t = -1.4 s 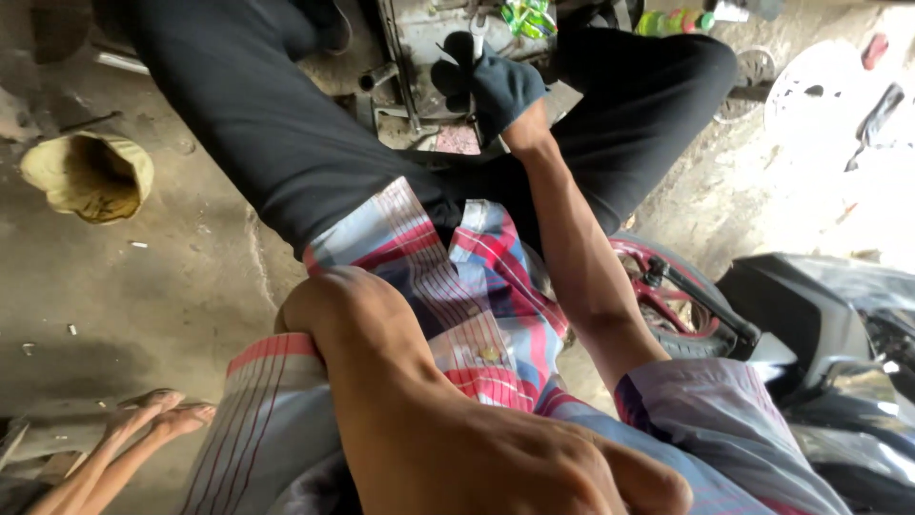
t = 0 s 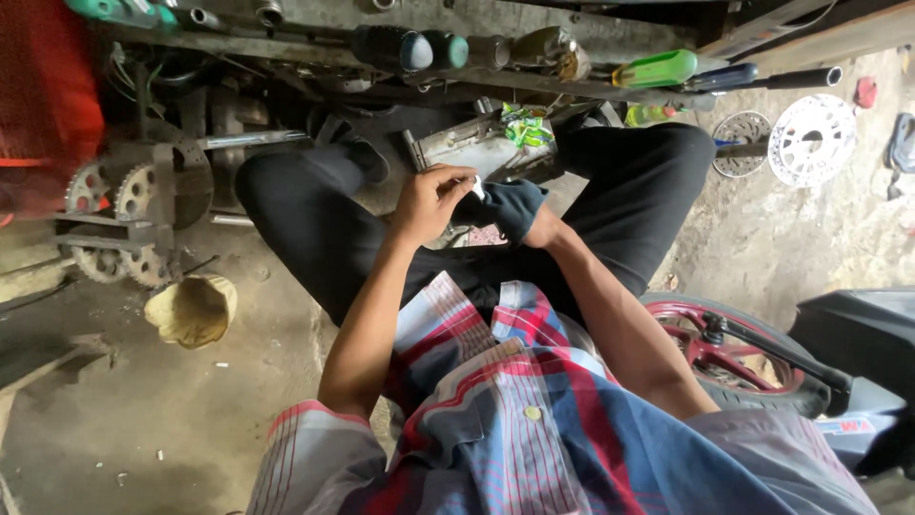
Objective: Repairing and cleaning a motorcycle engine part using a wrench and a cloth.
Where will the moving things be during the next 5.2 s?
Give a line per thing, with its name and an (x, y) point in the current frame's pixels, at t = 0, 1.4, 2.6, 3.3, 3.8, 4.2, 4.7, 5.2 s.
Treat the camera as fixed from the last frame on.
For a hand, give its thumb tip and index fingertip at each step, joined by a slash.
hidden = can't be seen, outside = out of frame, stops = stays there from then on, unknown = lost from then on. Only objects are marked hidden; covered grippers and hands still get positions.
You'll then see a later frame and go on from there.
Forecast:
small silver open-ended wrench: (476, 187) (466, 193) (459, 178) (470, 165) (470, 170) (458, 164) (468, 172) (458, 166)
left hand: (470, 185)/(474, 174) (460, 178)/(459, 176) (438, 157)/(441, 158) (476, 174)/(480, 171) (474, 173)/(473, 174) (458, 164)/(464, 161) (471, 178)/(480, 177) (459, 174)/(471, 174)
right hand: (490, 202)/(485, 208) (490, 228)/(481, 213) (493, 206)/(500, 204) (489, 197)/(479, 197) (485, 194)/(481, 189) (497, 187)/(486, 181) (492, 196)/(478, 205) (494, 201)/(493, 200)

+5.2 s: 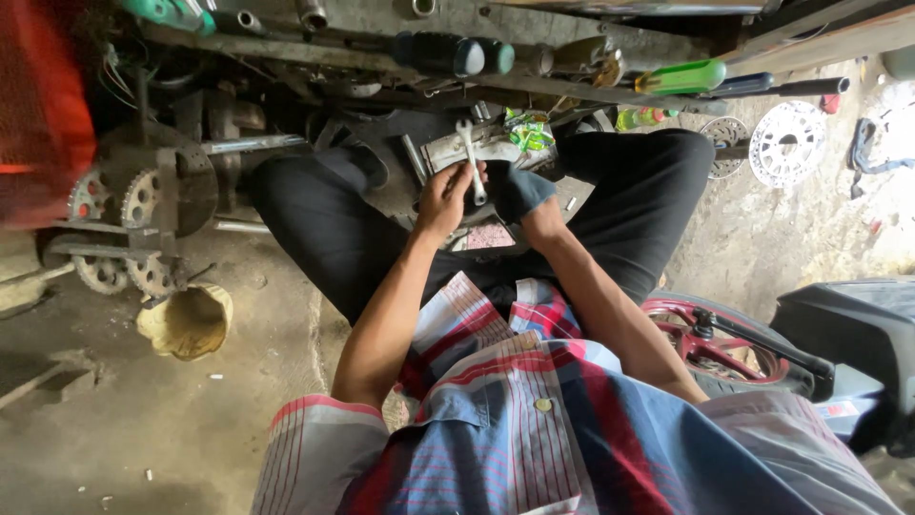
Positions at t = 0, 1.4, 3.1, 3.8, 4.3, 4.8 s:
dark grey cloth: (516, 189) (532, 34) (577, 30) stops
small silver open-ended wrench: (472, 162) (415, 179) hidden outside outside outside
left hand: (473, 170)/(485, 170) (394, 199)/(414, 206) (355, 165)/(320, 144) (445, 45)/(442, 34) outside outside
right hand: (507, 197)/(506, 195) (562, 47)/outside unknown

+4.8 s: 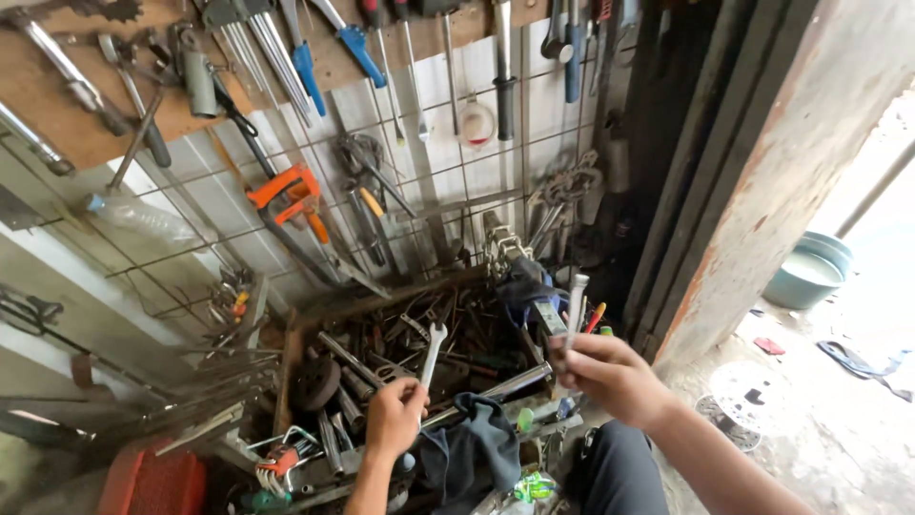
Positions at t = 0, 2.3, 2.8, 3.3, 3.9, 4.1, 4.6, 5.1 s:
silver combination wrench: (429, 366) hidden hidden hidden (461, 386) stops
right hand: (575, 354)/(555, 344) outside outside (737, 434)/(715, 424) (702, 446)/(693, 442) (662, 409)/(661, 422) (732, 468)/(723, 485) (444, 349)/(438, 352)

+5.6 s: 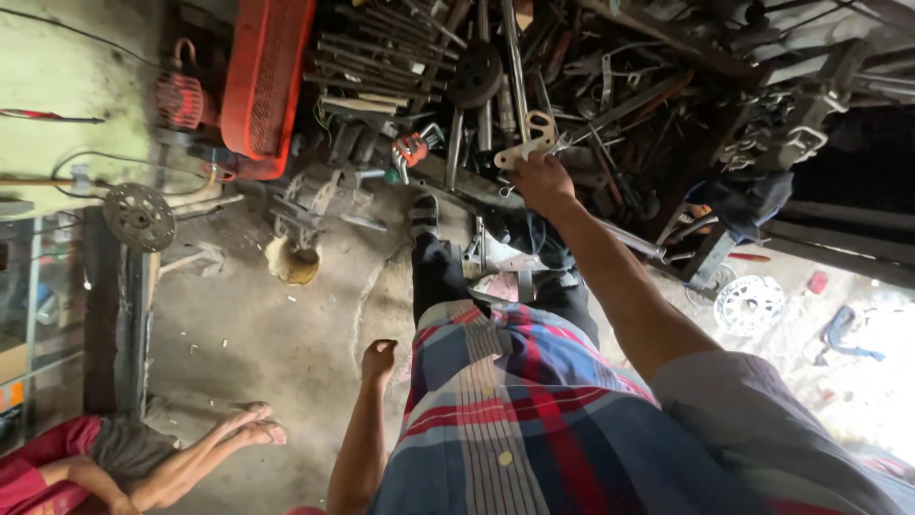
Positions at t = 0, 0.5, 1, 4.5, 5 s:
silver combination wrench: (533, 163) (575, 152) (655, 132) hidden hidden
left hand: (395, 339)/(394, 338) (487, 198)/(481, 184) (765, 146)/(739, 136) (515, 178)/(521, 183) unknown
right hand: (523, 188)/(515, 177) (554, 180)/(550, 163) (710, 229)/(720, 207) outside unknown

